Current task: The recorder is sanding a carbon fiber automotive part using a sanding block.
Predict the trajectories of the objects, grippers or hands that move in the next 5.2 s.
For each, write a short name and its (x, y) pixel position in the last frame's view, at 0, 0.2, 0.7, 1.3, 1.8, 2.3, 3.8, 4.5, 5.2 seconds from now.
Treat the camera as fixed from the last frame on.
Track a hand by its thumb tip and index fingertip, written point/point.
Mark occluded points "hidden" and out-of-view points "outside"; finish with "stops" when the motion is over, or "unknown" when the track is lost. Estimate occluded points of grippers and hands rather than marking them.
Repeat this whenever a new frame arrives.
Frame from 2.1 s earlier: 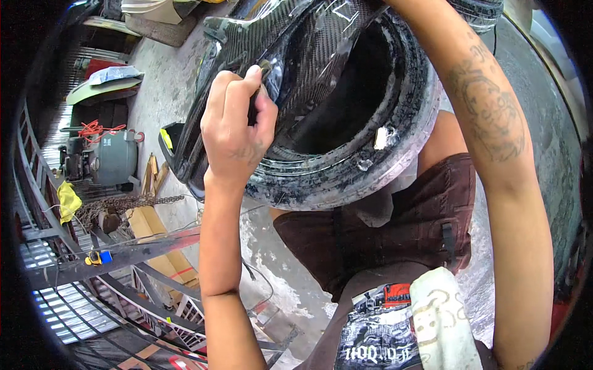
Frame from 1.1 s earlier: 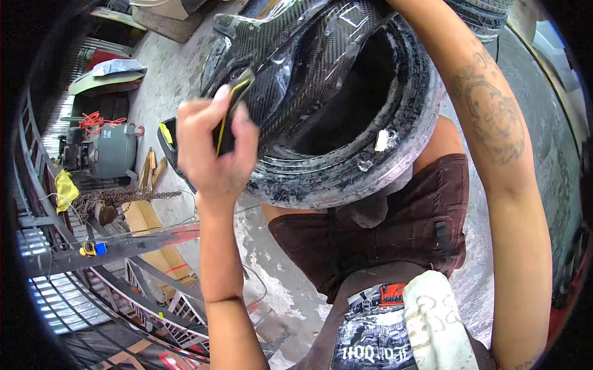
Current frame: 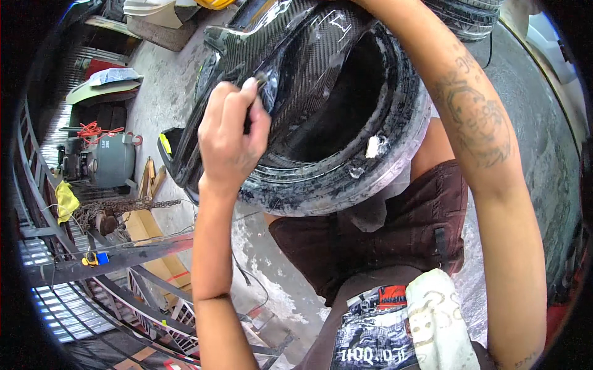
sanding block wrapped in sandpaper: (253, 102) (240, 125) (248, 111) (251, 111) (253, 103) (256, 96) (258, 92) (253, 95) (248, 109)
left hand: (249, 106)/(250, 89) (246, 112)/(246, 98) (252, 102)/(254, 85) (257, 96)/(258, 81) (259, 93)/(260, 79) (257, 88)/(262, 73) (256, 87)/(263, 72) (256, 89)/(257, 76) (254, 96)/(255, 88)

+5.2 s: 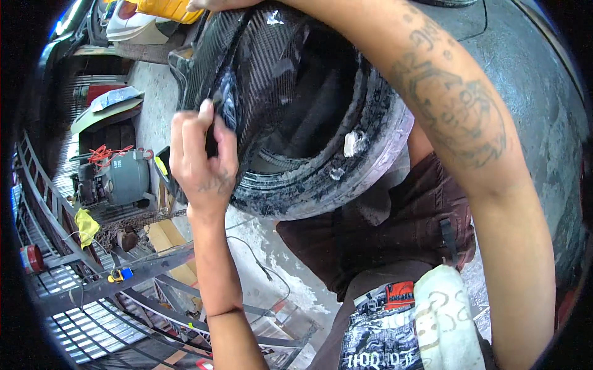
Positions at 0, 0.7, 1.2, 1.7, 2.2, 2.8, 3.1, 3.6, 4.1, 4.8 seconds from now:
sanding block wrapped in sandpaper: (212, 128) (215, 127) (213, 130) (211, 147) (215, 138) (203, 153) (200, 157) (200, 163) (201, 155) (193, 168)
blue cloth: hidden hidden hidden hidden hidden outside outside (215, 109) (208, 53) hidden
left hand: (216, 113)/(213, 106) (219, 111)/(213, 102) (220, 110)/(213, 104) (217, 131)/(204, 124) (220, 122)/(214, 108) (198, 155)/(183, 154) (198, 155)/(183, 157) (195, 159)/(181, 156) (199, 157)/(183, 154) (186, 167)/(176, 162)
right hand: (194, 4)/outside (196, 5)/outside (198, 2)/outside outside outside outside outside (248, 133)/(229, 114) (236, 34)/(241, 8) outside

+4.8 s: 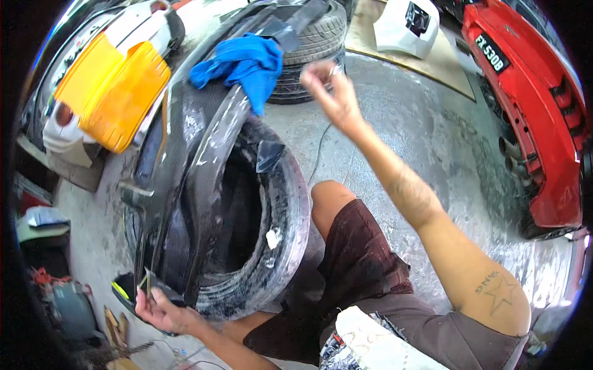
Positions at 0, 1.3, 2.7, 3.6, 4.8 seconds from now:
sanding block wrapped in sandpaper: (156, 289) (158, 273) (181, 224) (179, 233) (176, 242)
left hand: (150, 288)/(139, 284) (152, 276)/(140, 275) (179, 233)/(176, 219) (176, 240)/(173, 233) (176, 247)/(171, 241)
right hand: (300, 81)/(305, 73) (249, 12)/(260, 14) (141, 135)/(173, 121) (145, 138)/(173, 122) (145, 139)/(175, 120)

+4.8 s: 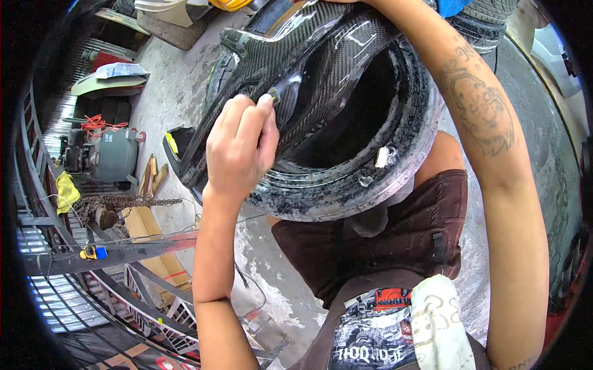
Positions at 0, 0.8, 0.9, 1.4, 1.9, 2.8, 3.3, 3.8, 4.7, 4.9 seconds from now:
sanding block wrapped in sandpaper: (270, 107) (283, 94) (271, 103) (262, 120) (265, 118) (295, 85) (289, 85) (289, 86) (278, 101) (289, 91)
left hand: (266, 113)/(265, 103) (272, 97)/(274, 87) (271, 100)/(268, 90) (263, 111)/(266, 104) (265, 109)/(267, 100) (288, 86)/(293, 74) (284, 83)/(288, 73) (281, 87)/(285, 78) (276, 98)/(278, 92) (277, 101)/(279, 92)

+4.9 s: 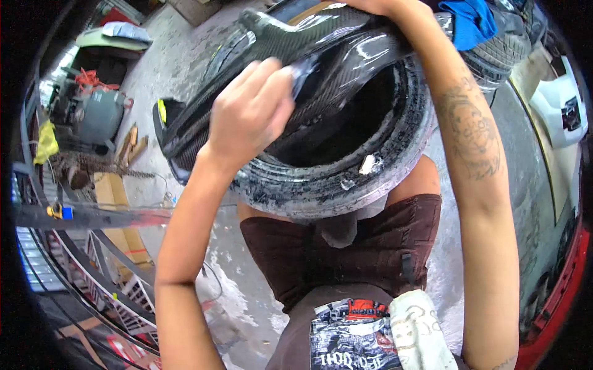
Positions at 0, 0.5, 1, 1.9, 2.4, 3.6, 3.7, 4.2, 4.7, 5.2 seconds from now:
sanding block wrapped in sandpaper: (290, 81) (279, 86) (285, 83) (218, 125) (211, 134) (195, 139) stops
left hand: (276, 89)/(281, 80) (270, 93)/(272, 86) (277, 87)/(278, 82) (223, 116)/(206, 110) (201, 131)/(186, 126) (176, 139)/(171, 138) stops
right hand: outside outside outside outside (297, 110)/(327, 55) (235, 149)/(259, 104) (245, 165)/(253, 121) (233, 141)/(298, 80) (267, 140)/(298, 82) (242, 159)/(272, 94)

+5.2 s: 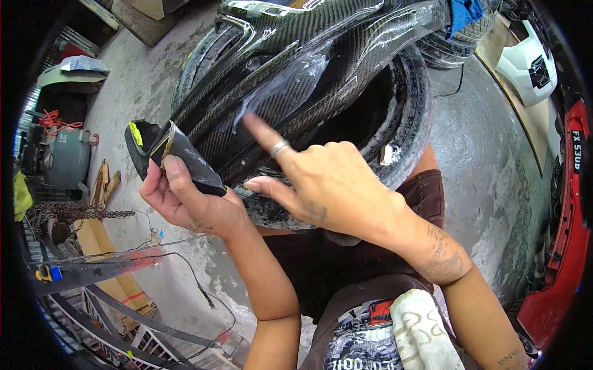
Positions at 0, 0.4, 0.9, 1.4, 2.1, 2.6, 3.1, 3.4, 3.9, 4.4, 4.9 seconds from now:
sanding block wrapped in sandpaper: (186, 158) (187, 157) (186, 155) (265, 97) (260, 108) (268, 104) (268, 104) (266, 110) (265, 110) (268, 95) (272, 92)
left hand: (163, 161)/(154, 162) (165, 159)/(155, 160) (167, 154)/(157, 155) (261, 100)/(265, 89) (262, 100)/(265, 93) (268, 102)/(273, 96) (268, 99)/(272, 98) (266, 102)/(272, 94) (266, 105)/(271, 96) (263, 101)/(267, 94) (262, 100)/(272, 89)
right hand: (258, 171)/(283, 88) (240, 156)/(307, 72) (323, 74)/(322, 29) outside/(330, 5) outside/(329, 4) outside/(320, 2) (286, 1)/(317, 3) (283, 3)/(319, 7) (284, 2)/(321, 2) (282, 1)/(315, 2) (282, 4)/(317, 5)

